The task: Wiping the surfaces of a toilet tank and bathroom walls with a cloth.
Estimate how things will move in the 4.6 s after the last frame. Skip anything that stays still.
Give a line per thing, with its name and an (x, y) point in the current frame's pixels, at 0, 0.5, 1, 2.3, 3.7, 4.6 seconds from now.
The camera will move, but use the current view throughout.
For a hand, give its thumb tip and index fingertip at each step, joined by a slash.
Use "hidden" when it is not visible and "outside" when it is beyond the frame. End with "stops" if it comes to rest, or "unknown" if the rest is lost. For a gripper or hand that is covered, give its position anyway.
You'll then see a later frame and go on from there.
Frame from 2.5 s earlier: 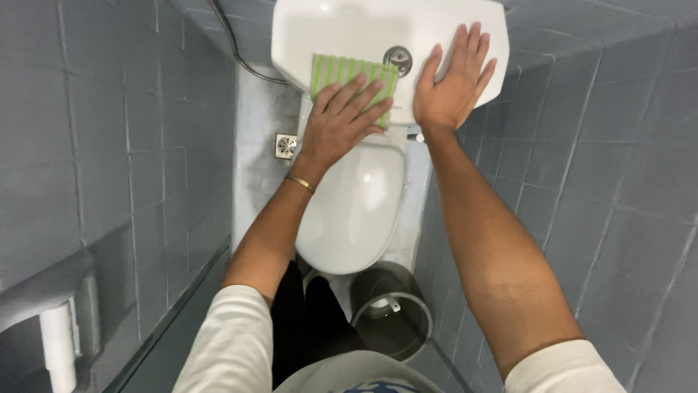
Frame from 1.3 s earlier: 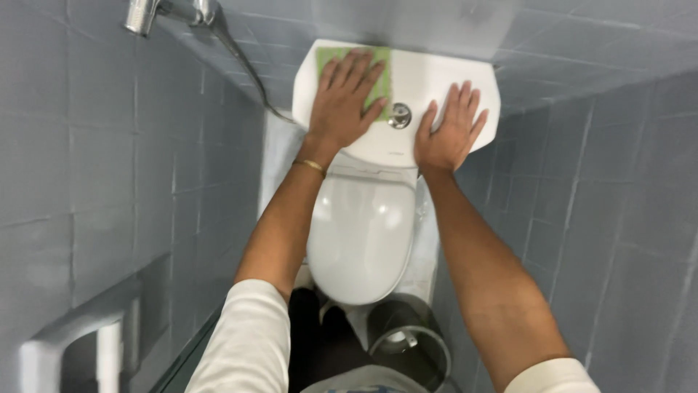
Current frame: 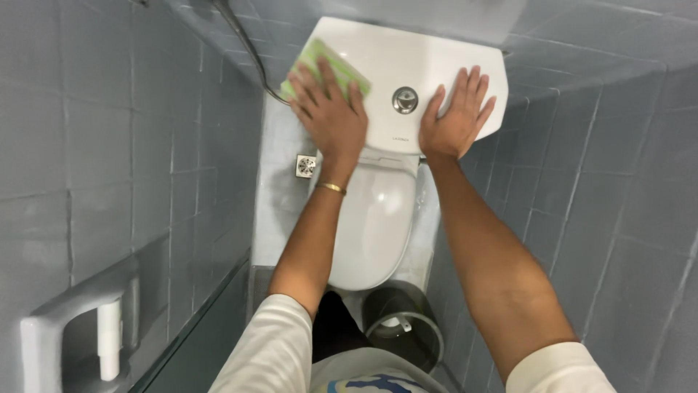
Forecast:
green striped cloth: (325, 82) (362, 113) (351, 63) (372, 106) (377, 100) (384, 81)
left hand: (354, 84)/(319, 59) (393, 123)/(383, 87) (385, 70)/(374, 32) (402, 120)/(397, 84) (406, 127)/(401, 76) (414, 106)/(407, 54)

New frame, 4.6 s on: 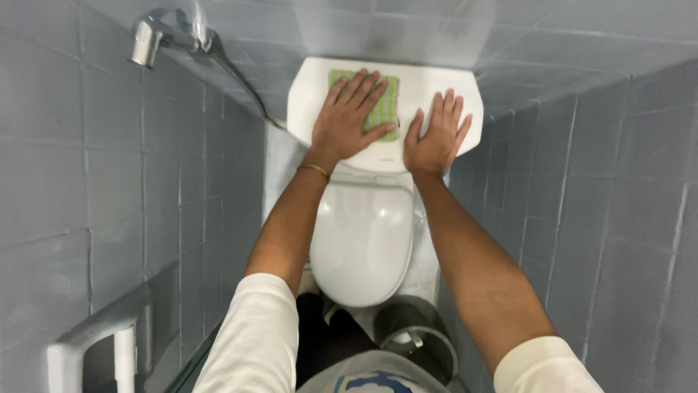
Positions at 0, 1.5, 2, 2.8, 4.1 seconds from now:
green striped cloth: (363, 105) (363, 95) (360, 113) (358, 129) (361, 94)
left hand: (393, 125)/(382, 79) (389, 104)/(382, 70) (386, 130)/(374, 90) (388, 153)/(378, 107) (387, 106)/(376, 68)

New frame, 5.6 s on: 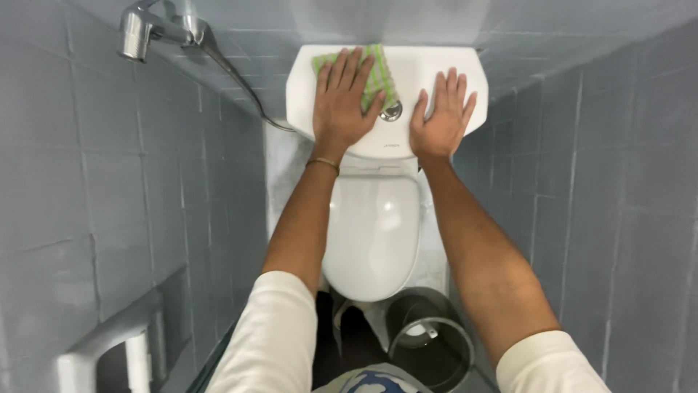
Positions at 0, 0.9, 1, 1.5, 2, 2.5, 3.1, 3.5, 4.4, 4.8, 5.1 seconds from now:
green striped cloth: (354, 82) (353, 113) (352, 112) (337, 99) (334, 85) (335, 85) (336, 82) (334, 88) (328, 95) (326, 87) (316, 70)
left hand: (381, 92)/(368, 54) (383, 124)/(367, 88) (383, 123)/(368, 88) (368, 111)/(356, 75) (364, 99)/(354, 61) (365, 100)/(356, 63) (365, 96)/(356, 61) (358, 106)/(348, 68) (314, 86)/(293, 67) (306, 85)/(293, 80) (310, 53)/(299, 40)
right hand: (424, 95)/(442, 74) (420, 95)/(437, 76) (419, 93)/(436, 74) (418, 94)/(436, 74) (421, 95)/(438, 75) (424, 95)/(440, 75) (423, 96)/(440, 76) (422, 101)/(438, 81) (420, 99)/(435, 81) (417, 93)/(442, 68) (393, 114)/(395, 92)

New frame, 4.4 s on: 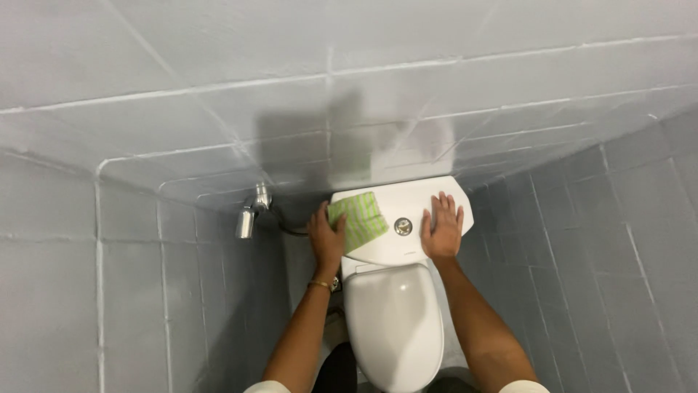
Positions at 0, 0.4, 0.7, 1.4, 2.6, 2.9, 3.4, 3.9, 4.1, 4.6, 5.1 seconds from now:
green striped cloth: (357, 221) (351, 212) (353, 212) (463, 188) outside outside outside outside outside outside outside
left hand: (346, 216)/(328, 205) (337, 214)/(326, 211) (351, 204)/(338, 193) (491, 192)/(460, 144) unknown
right hand: (424, 212)/(432, 198) (421, 208)/(434, 188) (409, 229)/(406, 212) (438, 215)/(466, 192) outside outside outside outside outside outside outside

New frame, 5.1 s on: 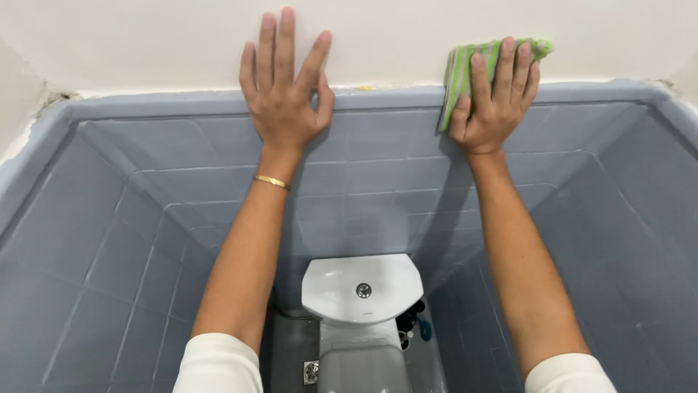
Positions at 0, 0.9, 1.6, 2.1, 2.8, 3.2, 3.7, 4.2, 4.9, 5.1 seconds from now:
green striped cloth: (491, 83) (512, 81) (529, 71) (458, 38) (340, 22) outside (365, 8) (354, 18) (345, 20) (345, 22)
left hand: (321, 69)/(327, 30) (415, 81)/(431, 46) (281, 53)/(265, 8) (291, 54)/(274, 2) (284, 55)/outside (290, 56)/outside (293, 61)/(280, 4) (299, 60)/(284, 5) (295, 54)/(273, 1) (296, 48)/(273, 1)
right hand: (462, 92)/(472, 51) (493, 93)/(520, 56) (517, 73)/(552, 51) (433, 26)/outside (298, 49)/(283, 9) outside (319, 28)/outside (310, 44)/outside (305, 47)/outside (305, 51)/(288, 4)

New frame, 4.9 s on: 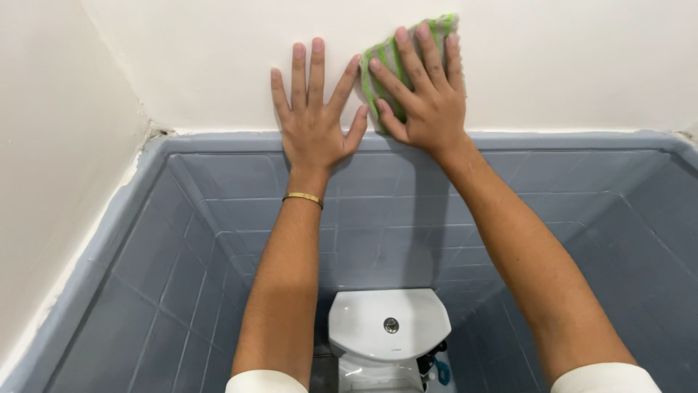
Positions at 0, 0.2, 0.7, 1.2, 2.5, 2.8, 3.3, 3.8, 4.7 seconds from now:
green striped cloth: (412, 74) (412, 75) (427, 67) (468, 55) (450, 72) (504, 56) (522, 67) (549, 59) (550, 52)
left hand: (365, 100)/(357, 58) (366, 95)/(356, 57) (361, 97)/(355, 57) (358, 99)/(355, 58) (354, 104)/(355, 61) (354, 103)/(355, 60) (352, 99)/(349, 57) (445, 84)/(454, 41) (439, 84)/(451, 42)
right hand: (373, 94)/(368, 57) (372, 97)/(366, 60) (386, 81)/(392, 39) (427, 57)/(460, 21) (418, 98)/(407, 60) (457, 66)/(477, 23) (478, 69)/(518, 35) (515, 60)/(561, 33) (505, 57)/(545, 14)

